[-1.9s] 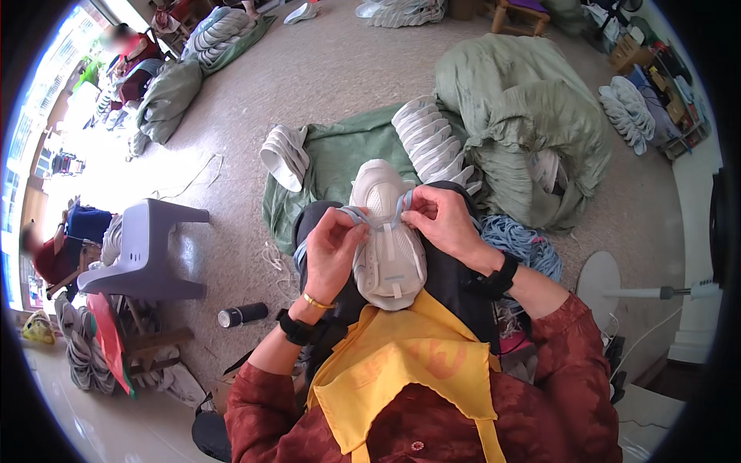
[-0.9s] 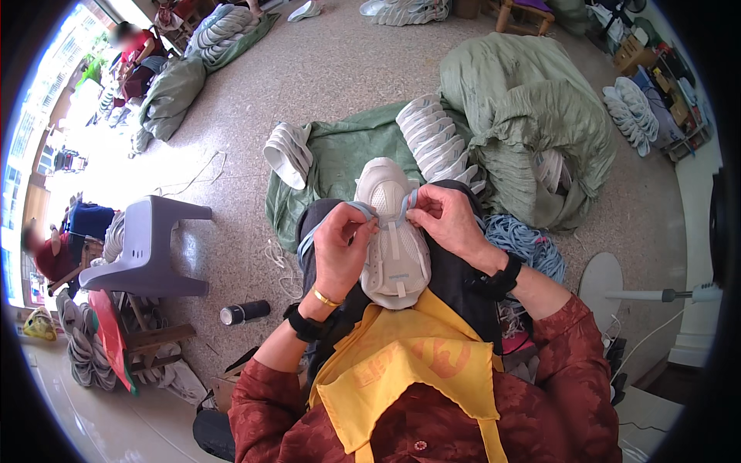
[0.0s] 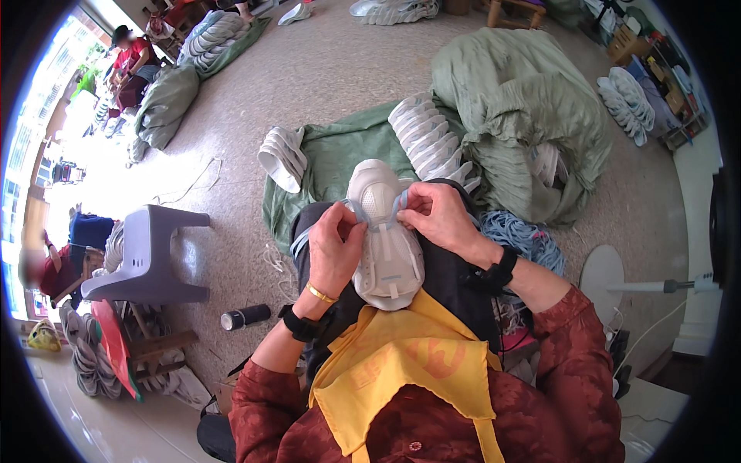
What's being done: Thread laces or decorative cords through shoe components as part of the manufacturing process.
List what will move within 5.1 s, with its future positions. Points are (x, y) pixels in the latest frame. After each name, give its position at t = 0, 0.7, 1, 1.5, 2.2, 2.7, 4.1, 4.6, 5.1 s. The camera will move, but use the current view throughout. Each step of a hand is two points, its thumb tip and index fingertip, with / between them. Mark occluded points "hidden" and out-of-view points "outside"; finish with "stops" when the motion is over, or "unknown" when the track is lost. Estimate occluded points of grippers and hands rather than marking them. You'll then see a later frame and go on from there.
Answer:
light blue shoelace: (359, 212) (374, 223) (379, 225) (383, 225) (386, 231) (386, 232) (387, 238) (387, 240) (381, 230)
left hand: (362, 226)/(352, 224) (362, 226)/(356, 221) (380, 235)/(362, 225) (393, 231)/(368, 213) (391, 237)/(372, 222) (391, 236)/(371, 222) (393, 241)/(372, 228) stops
right hand: (400, 212)/(403, 206) (402, 214)/(404, 205) (411, 242)/(405, 213) (409, 224)/(406, 211) (414, 234)/(408, 228) (410, 232)/(411, 224) (413, 234)/(414, 222) (413, 238)/(411, 233) (415, 246)/(412, 241)

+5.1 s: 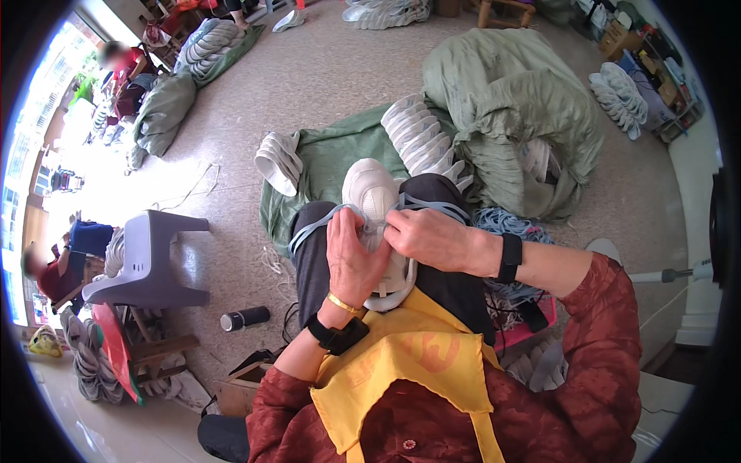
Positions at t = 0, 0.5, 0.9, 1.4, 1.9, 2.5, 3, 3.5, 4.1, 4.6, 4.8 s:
light blue shoelace: (373, 226) (365, 221) (368, 225) (360, 224) (353, 205) (354, 206) (353, 207) (356, 208) (366, 216) (376, 224) (376, 224)
left hand: (382, 237)/(362, 225) (366, 249)/(360, 228) (364, 240)/(354, 223) stops
right hand: (406, 241)/(403, 236) (399, 236)/(399, 230) (397, 260)/(391, 253) (379, 240)/(377, 230) (378, 225)/(384, 216) (377, 225)/(384, 220) (379, 235)/(384, 229) (378, 234)/(380, 229) (387, 240)/(387, 232) (392, 241)/(393, 238) (393, 237)/(396, 233)

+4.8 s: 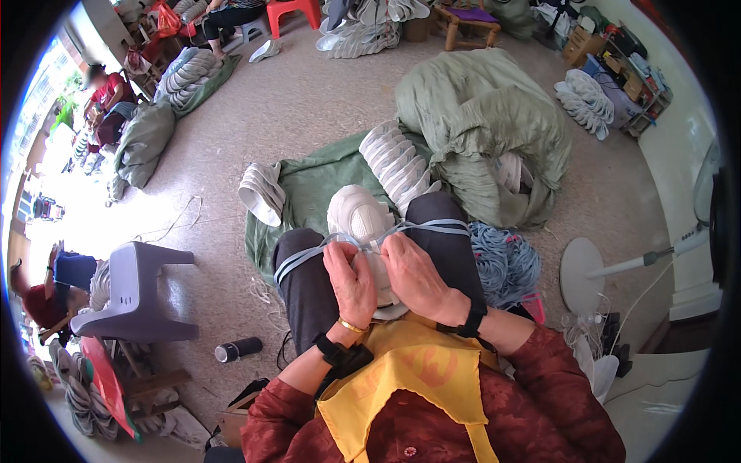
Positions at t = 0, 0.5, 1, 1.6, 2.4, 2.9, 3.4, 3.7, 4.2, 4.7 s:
left hand: (358, 258)/(353, 252) (358, 267)/(352, 257) (388, 291)/(394, 271) (383, 275)/(382, 275) (373, 273)/(371, 275) (372, 274)/(367, 278) (375, 274)/(374, 274) (380, 275)/(374, 277) (375, 284)/(375, 281) (382, 281)/(382, 279)
right hand: (385, 255)/(387, 251) (388, 264)/(381, 259) (411, 287)/(405, 280) (559, 392)/(536, 380) (560, 338)/(529, 312) (557, 278)/(522, 250) (517, 184)/(488, 173) (493, 153)/(464, 157) (483, 202)/(495, 195) (483, 217)/(491, 226)

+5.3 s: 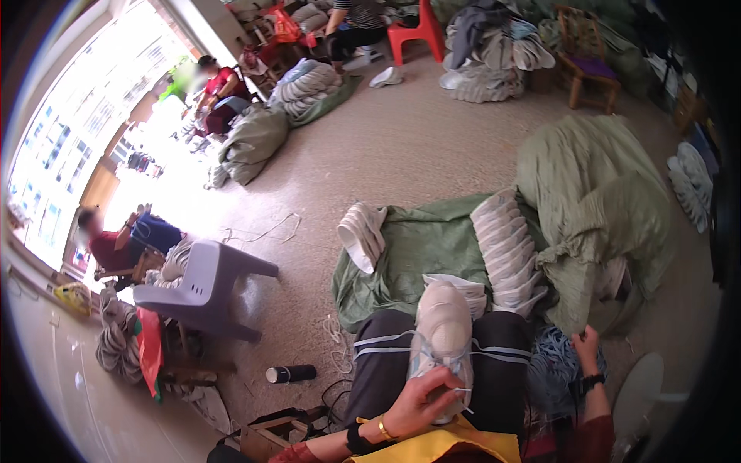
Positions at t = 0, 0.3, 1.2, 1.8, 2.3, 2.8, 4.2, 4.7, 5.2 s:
white shoe upper: (441, 347) (442, 350) (440, 353) stops
light blue shoelace: (442, 358) (445, 358) (443, 356) (447, 356) (377, 345) (448, 354) stops
right hand: (574, 329)/(579, 338) (582, 338)/(590, 342) (581, 303)/(585, 308) (576, 290)/(583, 291) (519, 392)/(412, 346) unknown

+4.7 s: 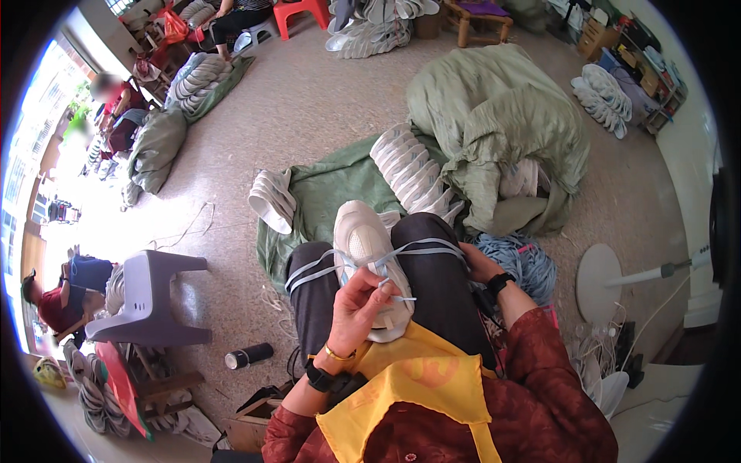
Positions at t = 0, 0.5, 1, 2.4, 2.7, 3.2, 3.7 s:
left hand: (388, 288)/(387, 289) (393, 294)/(387, 284) (392, 292)/(387, 288) (384, 278)/(378, 275) (377, 274)/(374, 273) (378, 275)/(376, 275) (386, 278)/(373, 272)
right hand: (449, 247)/(437, 247) (452, 239)/(450, 241) (461, 243)/(469, 241) (394, 264)/(387, 253) (396, 268)/(390, 259) (389, 272)/(385, 263) (385, 261)/(387, 258)

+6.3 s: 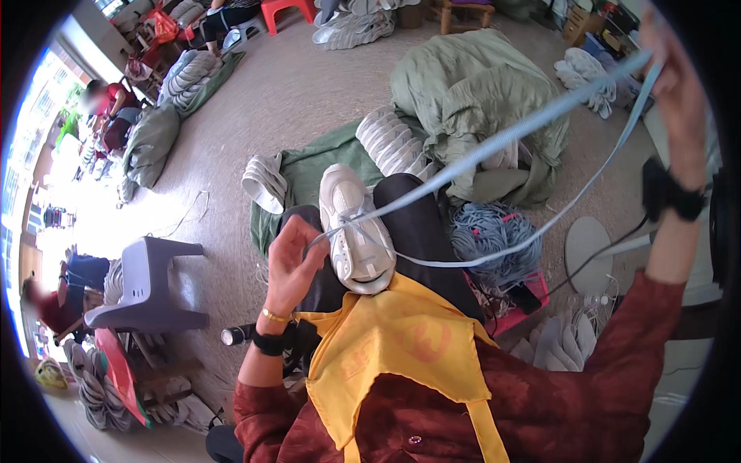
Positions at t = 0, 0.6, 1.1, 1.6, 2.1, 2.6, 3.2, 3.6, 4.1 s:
light blue shoelace: (376, 214) (354, 227) stops
left hand: (325, 243)/(314, 245) (245, 296)/(241, 305) (242, 300)/(241, 303) (346, 227)/(340, 217) (339, 231)/(333, 224) (345, 229)/(338, 226) stops

